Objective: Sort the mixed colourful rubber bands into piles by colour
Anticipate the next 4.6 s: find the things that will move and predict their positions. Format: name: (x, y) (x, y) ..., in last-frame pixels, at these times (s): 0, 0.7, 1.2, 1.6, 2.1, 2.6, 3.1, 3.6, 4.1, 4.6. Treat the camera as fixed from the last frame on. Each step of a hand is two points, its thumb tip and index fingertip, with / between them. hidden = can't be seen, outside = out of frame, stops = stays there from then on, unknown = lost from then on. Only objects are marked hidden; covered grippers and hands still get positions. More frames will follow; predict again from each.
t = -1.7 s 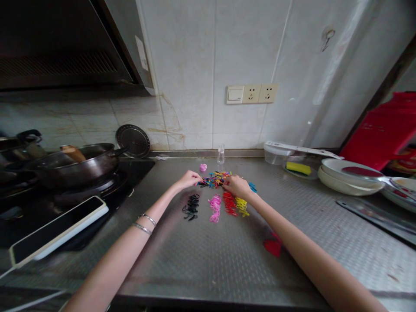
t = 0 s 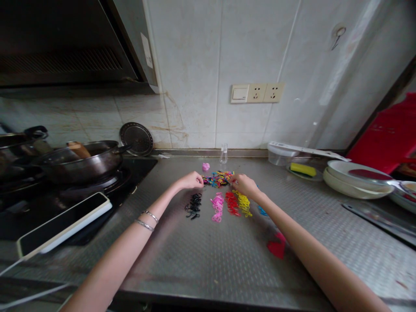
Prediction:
black rubber band: (229, 182) (228, 184) (212, 187) (197, 203) hidden hidden hidden hidden hidden hidden
blue rubber band: hidden hidden hidden hidden (199, 181) (201, 175) (226, 189) (262, 201) hidden hidden
left hand: (202, 187)/(203, 189) (200, 184)/(199, 186) (197, 182)/(197, 183) (196, 183)/(197, 182) (198, 183)/(199, 183) (202, 176)/(201, 177) (226, 191)/(227, 192) (262, 202)/(262, 200) (209, 173)/(207, 177) (195, 172)/(195, 178)
right hand: (235, 184)/(230, 183) (232, 184)/(231, 185) (216, 188)/(213, 189) (200, 204)/(198, 205) (221, 181)/(219, 182) (234, 176)/(233, 176) (238, 174)/(236, 174) (251, 171)/(248, 171) (243, 178)/(241, 178) (235, 180)/(235, 180)

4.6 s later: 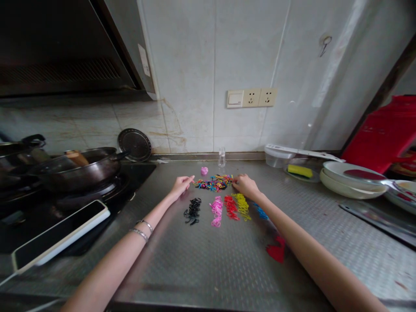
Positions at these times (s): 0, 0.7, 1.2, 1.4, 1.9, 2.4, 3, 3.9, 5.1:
olive rubber band: hidden (235, 180) (224, 180) (217, 184) (217, 187) (247, 182) (249, 186) hidden hidden
left hand: (193, 177)/(194, 183) (193, 177)/(194, 184) (200, 181)/(198, 183) (211, 189)/(211, 186) (216, 192)/(216, 192) (224, 195)/(224, 195) (219, 187)/(219, 185) (193, 179)/(194, 183) (201, 188)/(199, 188)
right hand: (234, 184)/(233, 184) (238, 179)/(238, 180) (227, 181)/(225, 181) (223, 185)/(220, 186) (224, 188)/(220, 188) (253, 182)/(251, 183) (257, 185)/(254, 185) (232, 185)/(233, 186) (223, 195)/(222, 198)

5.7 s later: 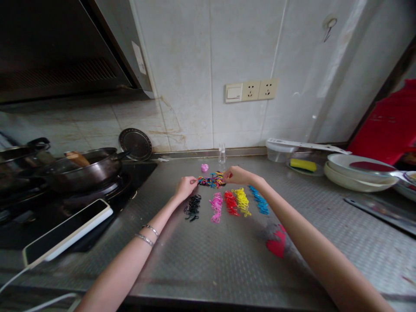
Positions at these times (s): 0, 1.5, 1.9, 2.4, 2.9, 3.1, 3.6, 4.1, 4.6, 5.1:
black rubber band: hidden hidden hidden (227, 179) (226, 177) (220, 179) (196, 203) hidden hidden hidden
black rubber band: hidden hidden hidden hidden hidden hidden hidden (198, 183) (196, 186) (196, 193)
left hand: (198, 182)/(198, 182) (231, 181)/(230, 183) (203, 171)/(203, 174) (206, 171)/(205, 174) (206, 171)/(205, 174) (206, 171)/(205, 174) (198, 180)/(199, 181) (197, 184)/(197, 186) (194, 186)/(195, 187) (194, 193)/(194, 193)
right hand: (227, 181)/(226, 184) (244, 172)/(241, 173) (234, 182)/(232, 185) (230, 181)/(229, 183) (228, 177)/(228, 179) (224, 181)/(223, 182) (200, 204)/(197, 204) (222, 181)/(220, 181) (228, 183)/(225, 184) (228, 184)/(225, 185)

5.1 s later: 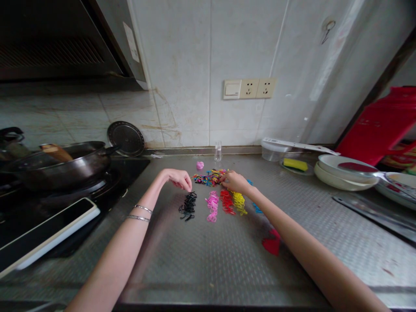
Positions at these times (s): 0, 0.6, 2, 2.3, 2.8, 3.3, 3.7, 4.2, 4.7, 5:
black rubber band: (191, 192) (200, 196) stops
black rubber band: hidden hidden hidden (217, 182) (219, 177) (207, 182) (190, 201) hidden hidden hidden
left hand: (190, 191)/(189, 192) (191, 188)/(189, 189) (191, 191)/(190, 191) (194, 186)/(192, 187) (197, 181)/(199, 180) (196, 179)/(197, 180) (194, 178)/(194, 179) (197, 188)/(197, 188) (197, 183)/(200, 184) (197, 181)/(198, 182)
right hand: (224, 183)/(220, 183) (223, 181)/(221, 182) (223, 181)/(219, 180) (222, 182)/(217, 182) (222, 178)/(219, 178) (212, 185)/(208, 185) (195, 202)/(188, 199) (223, 177)/(220, 177) (227, 176)/(225, 176) (228, 177)/(225, 176)

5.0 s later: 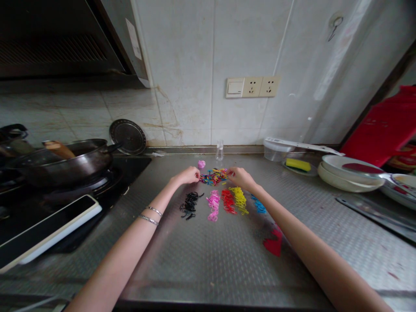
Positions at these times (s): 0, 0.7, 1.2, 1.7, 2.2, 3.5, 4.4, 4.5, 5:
black rubber band: (200, 179) (203, 178) (206, 180) (194, 192) hidden hidden hidden hidden hidden
pink rubber band: hidden hidden (212, 179) (218, 177) (213, 188) hidden hidden hidden hidden
left hand: (198, 180)/(200, 181) (200, 179)/(202, 181) (202, 182)/(205, 183) (193, 193)/(193, 193) (197, 183)/(196, 183) (201, 182)/(203, 182) (197, 184)/(198, 183) (200, 177)/(200, 176) (199, 176)/(199, 176)
right hand: (229, 176)/(226, 175) (217, 180)/(215, 176) (214, 181)/(211, 181) (220, 178)/(218, 178) (218, 188)/(214, 190) (223, 181)/(218, 183) stops

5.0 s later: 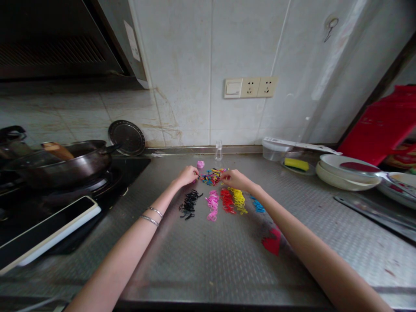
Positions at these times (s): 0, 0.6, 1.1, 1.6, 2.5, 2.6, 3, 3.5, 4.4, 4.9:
black rubber band: (198, 177) (199, 174) (200, 172) (195, 193) hidden hidden hidden hidden hidden hidden
blue rubber band: hidden hidden hidden hidden (227, 179) (229, 177) (239, 182) (246, 177) (248, 181) (247, 181)
left hand: (198, 176)/(198, 177) (199, 174)/(198, 175) (200, 171)/(198, 171) (195, 193)/(193, 194) (187, 182)/(188, 186) (188, 183)/(188, 187) (189, 183)/(188, 187) (190, 183)/(189, 187) (216, 178)/(215, 179) (213, 171)/(213, 171)
right hand: (224, 181)/(220, 181) (225, 180)/(221, 181) (226, 180)/(222, 181) (231, 177)/(226, 177) (229, 181)/(226, 181) (231, 179)/(229, 180) (243, 183)/(240, 185) (247, 175)/(246, 174) (250, 178)/(248, 178) (249, 179)/(248, 178)

